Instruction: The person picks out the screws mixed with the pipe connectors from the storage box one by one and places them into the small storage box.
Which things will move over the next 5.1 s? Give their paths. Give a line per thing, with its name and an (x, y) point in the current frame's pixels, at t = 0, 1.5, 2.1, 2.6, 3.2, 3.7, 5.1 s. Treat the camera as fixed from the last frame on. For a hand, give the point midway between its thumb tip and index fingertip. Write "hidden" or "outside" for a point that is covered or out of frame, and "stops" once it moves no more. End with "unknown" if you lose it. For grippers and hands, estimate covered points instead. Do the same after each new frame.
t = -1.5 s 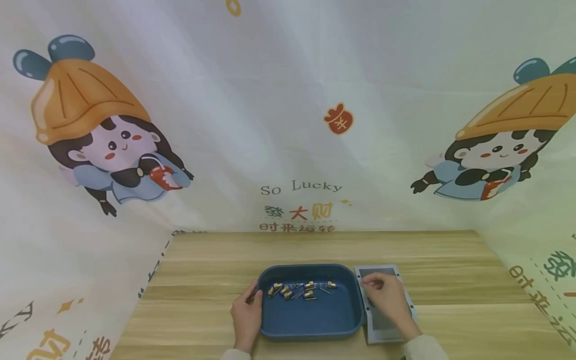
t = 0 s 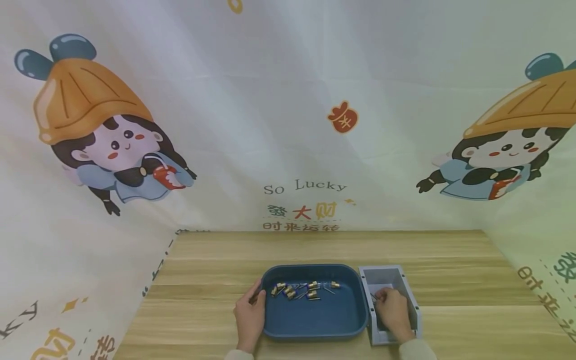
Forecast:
right hand: (366, 291) (365, 286) (361, 271) (351, 268) (332, 273) (324, 277) (322, 289)

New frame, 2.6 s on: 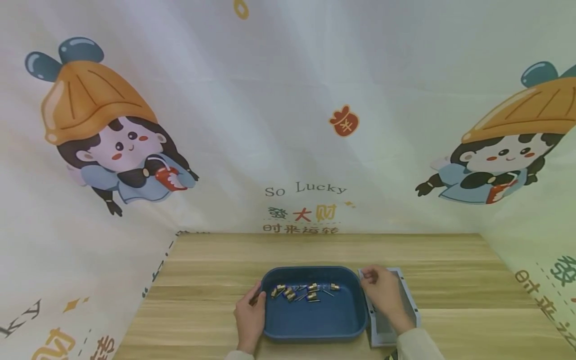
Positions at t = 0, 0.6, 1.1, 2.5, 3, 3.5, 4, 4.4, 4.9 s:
thin dark metal screw: (329, 293) (329, 293) (329, 293) (328, 297) (326, 297) (327, 290) (348, 280) (367, 282) (373, 295)
right hand: (351, 269) (332, 275) (324, 279) (321, 291) (318, 291) (320, 284) (339, 276) (358, 278) (365, 287)

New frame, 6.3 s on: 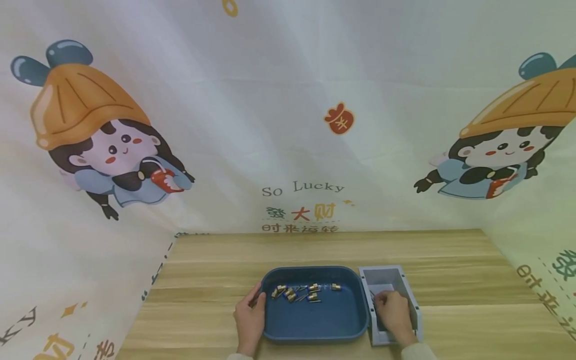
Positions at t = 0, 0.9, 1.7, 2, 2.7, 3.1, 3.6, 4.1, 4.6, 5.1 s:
right hand: (364, 290) (361, 278) (338, 273) (326, 277) (311, 289) stops

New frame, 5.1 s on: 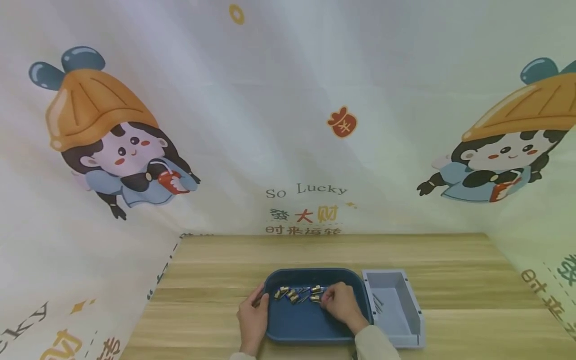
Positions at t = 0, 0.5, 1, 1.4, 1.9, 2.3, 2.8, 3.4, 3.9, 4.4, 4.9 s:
thin silver metal screw: (317, 302) (326, 296) (341, 290) (360, 288) (374, 290) (378, 296) (377, 299) (377, 298) (377, 298) hidden hidden
right hand: (314, 294) (324, 290) (336, 285) (354, 282) (367, 284) (369, 287) (368, 295) (369, 295) (367, 293) (366, 280) (357, 273)

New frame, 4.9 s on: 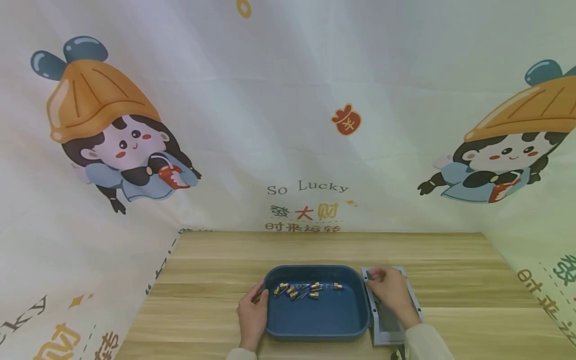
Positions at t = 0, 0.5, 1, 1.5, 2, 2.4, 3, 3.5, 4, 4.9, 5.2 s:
thin silver metal screw: hidden hidden hidden hidden hidden hidden (318, 291) (318, 290) (319, 291) (332, 287) (349, 280)
right hand: (357, 271) (339, 273) (328, 276) (319, 279) (316, 280) (314, 280) (313, 285) (313, 287) (314, 287) (330, 282) (345, 276)

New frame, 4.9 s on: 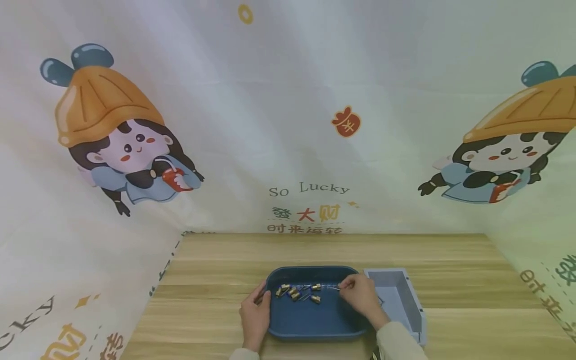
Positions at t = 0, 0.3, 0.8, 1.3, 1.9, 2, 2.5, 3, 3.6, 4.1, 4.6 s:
thin silver metal screw: (334, 288) (351, 281) (375, 282) (379, 288) (380, 297) (379, 297) (380, 296) (378, 295) hidden hidden hidden
right hand: (332, 283) (347, 277) (369, 278) (373, 284) (371, 294) (371, 294) (371, 293) (371, 286) (367, 271) (353, 267) (331, 274)

